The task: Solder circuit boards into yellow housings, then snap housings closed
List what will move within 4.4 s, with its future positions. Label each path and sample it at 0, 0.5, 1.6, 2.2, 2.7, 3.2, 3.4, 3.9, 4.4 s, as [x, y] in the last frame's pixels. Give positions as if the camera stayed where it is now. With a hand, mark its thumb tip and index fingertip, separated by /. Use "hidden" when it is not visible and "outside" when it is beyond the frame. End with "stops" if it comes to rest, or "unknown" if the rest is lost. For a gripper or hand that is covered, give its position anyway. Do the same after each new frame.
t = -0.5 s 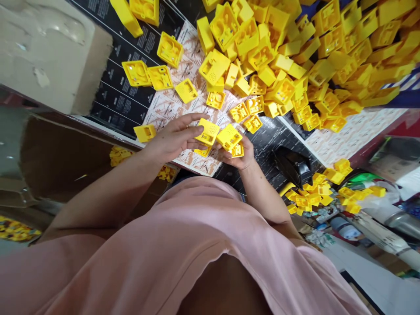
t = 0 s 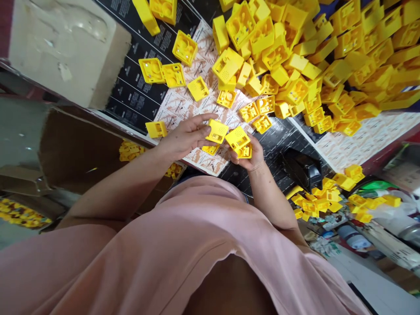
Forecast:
small yellow plastic housing: [198, 88] [198, 88] [200, 119] [203, 125] [207, 128] [207, 127] [208, 129] [183, 130] hidden
small yellow plastic housing: [238, 138] [227, 138] [227, 124] [226, 128] [230, 130] [231, 132] [230, 131] [217, 132] [260, 124]
small yellow plastic housing: [244, 152] [240, 142] [233, 143] [233, 146] [236, 146] [236, 148] [235, 147] [229, 141] [264, 135]
right hand: [243, 131]/[230, 135] [228, 140]/[229, 131] [232, 119]/[217, 126] [232, 121]/[218, 131] [235, 124]/[220, 131] [237, 125]/[225, 130] [238, 129]/[228, 129] [214, 134]/[213, 131] [246, 131]/[254, 125]

